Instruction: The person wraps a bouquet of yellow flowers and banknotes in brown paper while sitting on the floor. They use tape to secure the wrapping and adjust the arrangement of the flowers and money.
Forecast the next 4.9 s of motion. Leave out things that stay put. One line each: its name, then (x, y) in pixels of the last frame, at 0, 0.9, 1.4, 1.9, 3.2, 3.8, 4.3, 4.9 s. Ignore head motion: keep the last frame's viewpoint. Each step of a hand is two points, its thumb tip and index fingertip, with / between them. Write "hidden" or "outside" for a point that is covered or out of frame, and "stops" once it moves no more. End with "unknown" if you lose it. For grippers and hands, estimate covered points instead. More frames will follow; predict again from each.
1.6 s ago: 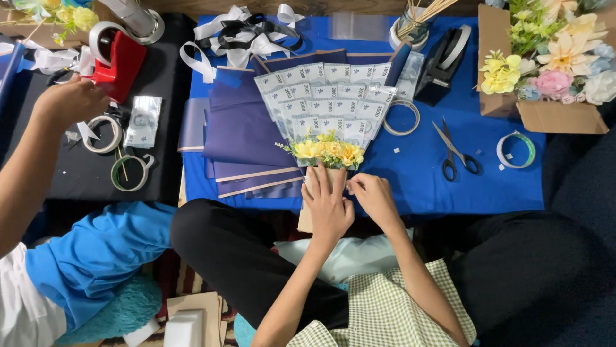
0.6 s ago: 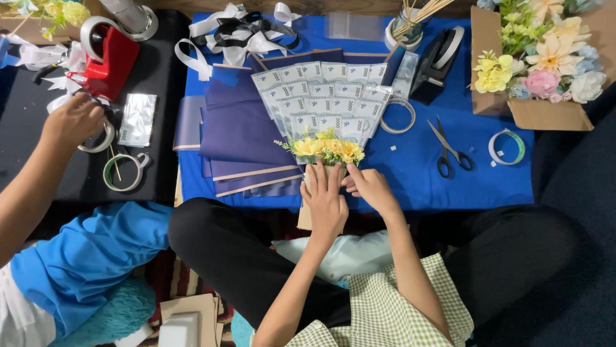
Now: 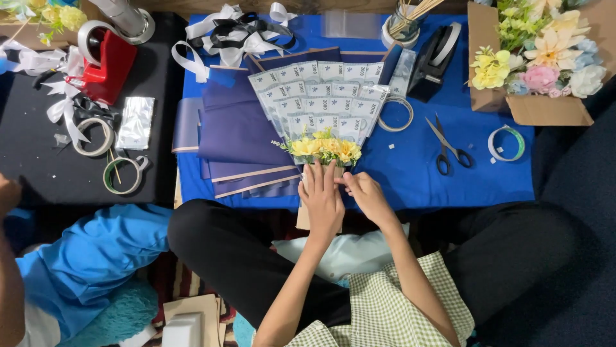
left hand: (333, 189)/(335, 161) (337, 181)/(326, 157) (301, 188)/(301, 168) (319, 190)/(313, 176) (315, 191)/(300, 169) (331, 192)/(318, 172) (339, 197)/(316, 173) (341, 197)/(315, 172)
right hand: (341, 169)/(342, 183) (365, 176)/(348, 174) (365, 187)/(346, 182) (351, 194)/(342, 182) (354, 191)/(339, 182) (351, 188)/(337, 182) (357, 180)/(337, 180) (365, 184)/(342, 183)

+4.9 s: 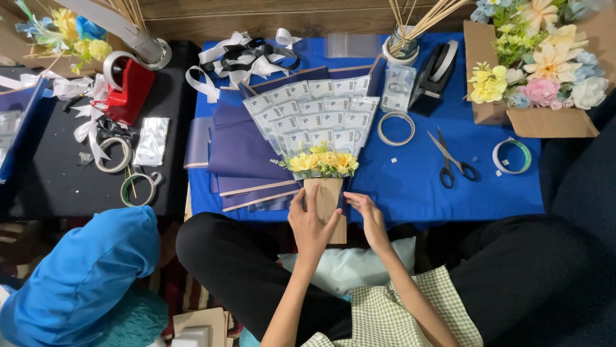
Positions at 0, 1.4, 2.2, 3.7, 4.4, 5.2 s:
banknote bouquet with yellow flowers: (321, 143) (340, 124) (343, 123) (325, 134) (320, 145) (317, 144)
left hand: (342, 209)/(316, 184) (341, 191)/(314, 169) (368, 194)/(325, 163) (255, 149)/(281, 131) (247, 45)/(235, 38) (242, 54)/(246, 41)
right hand: (366, 196)/(344, 195) (364, 205)/(374, 169) (372, 207)/(378, 180) (343, 217)/(359, 182) (351, 229)/(361, 182) (351, 226)/(357, 182)

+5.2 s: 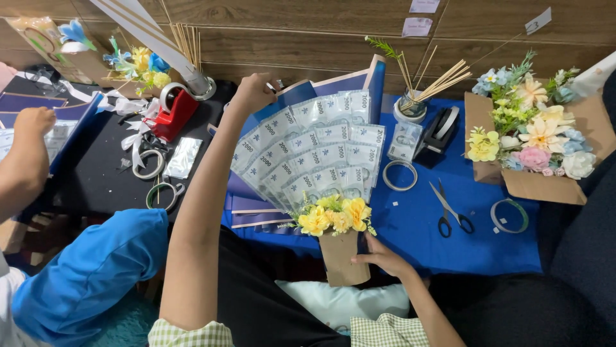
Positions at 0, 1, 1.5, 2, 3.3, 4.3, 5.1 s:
banknote bouquet with yellow flowers: (325, 181) (322, 179) (325, 177) (327, 173) (332, 171) stops
left hand: (274, 99)/(278, 90) (278, 96)/(279, 94) (285, 89)/(285, 90) (269, 73)/(271, 68) (320, 229)/(314, 216) (333, 229)/(322, 212) (334, 230)/(323, 202)
right hand: (346, 260)/(358, 222) (350, 259)/(362, 226) (348, 257)/(359, 222) (347, 250)/(355, 220) (368, 226)/(362, 221) stops

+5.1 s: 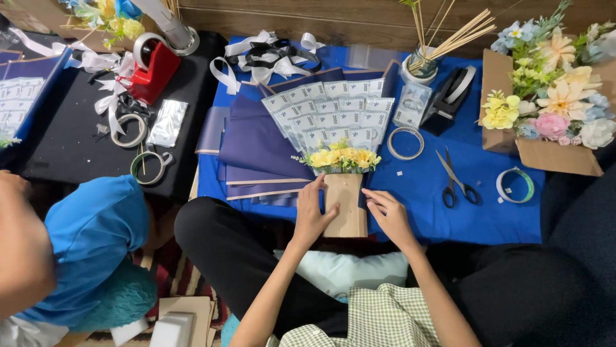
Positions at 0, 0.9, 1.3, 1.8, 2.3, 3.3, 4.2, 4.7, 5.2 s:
left hand: (336, 203)/(324, 174) (334, 203)/(319, 174) (334, 202)/(327, 172) (335, 203)/(334, 176) (336, 205)/(321, 175) (339, 208)/(338, 188) (359, 238)/(353, 200) stops
right hand: (370, 202)/(362, 190) (368, 203)/(361, 189) (368, 202)/(360, 188) (368, 202)/(360, 186) (372, 203)/(362, 188) (384, 193)/(377, 183) (425, 147)/(427, 136) (362, 195)/(358, 186) (362, 197)/(358, 184)

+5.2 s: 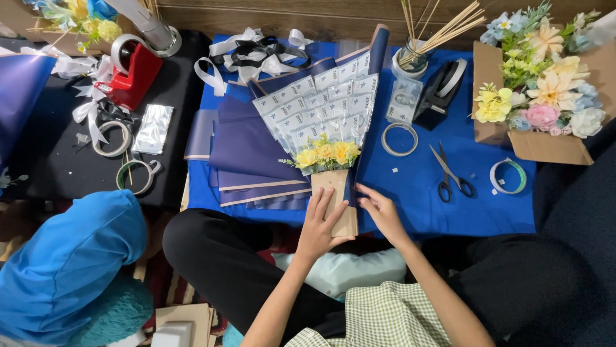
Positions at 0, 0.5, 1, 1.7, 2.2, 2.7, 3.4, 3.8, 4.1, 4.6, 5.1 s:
piece of clear tape: hidden hidden hidden hidden (439, 120) (395, 155) (354, 183) (360, 186) (356, 187) (352, 178) (353, 181)
right hand: (362, 197)/(357, 184) (448, 112)/(455, 102) (439, 97)/(444, 99) (432, 120)/(433, 121) (437, 118)/(438, 124) (394, 161)/(390, 160) (353, 192)/(356, 200) (365, 193)/(362, 192) (364, 197)/(358, 194) (359, 194)/(348, 170) (357, 192)/(359, 184)

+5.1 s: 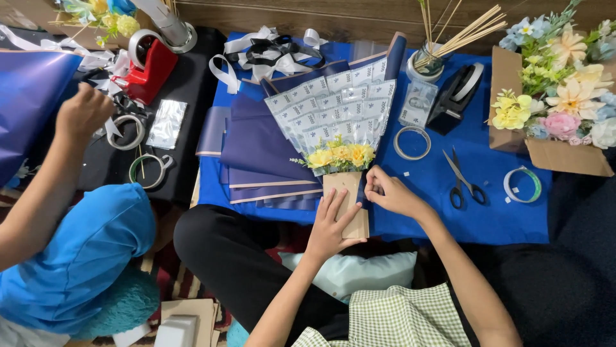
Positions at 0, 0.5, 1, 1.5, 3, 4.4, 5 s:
right hand: (368, 194)/(370, 186) (366, 194)/(368, 185) (360, 192)/(369, 184) (353, 192)/(368, 185) (362, 197)/(369, 193) (364, 192)/(366, 198) (362, 190)/(365, 199)

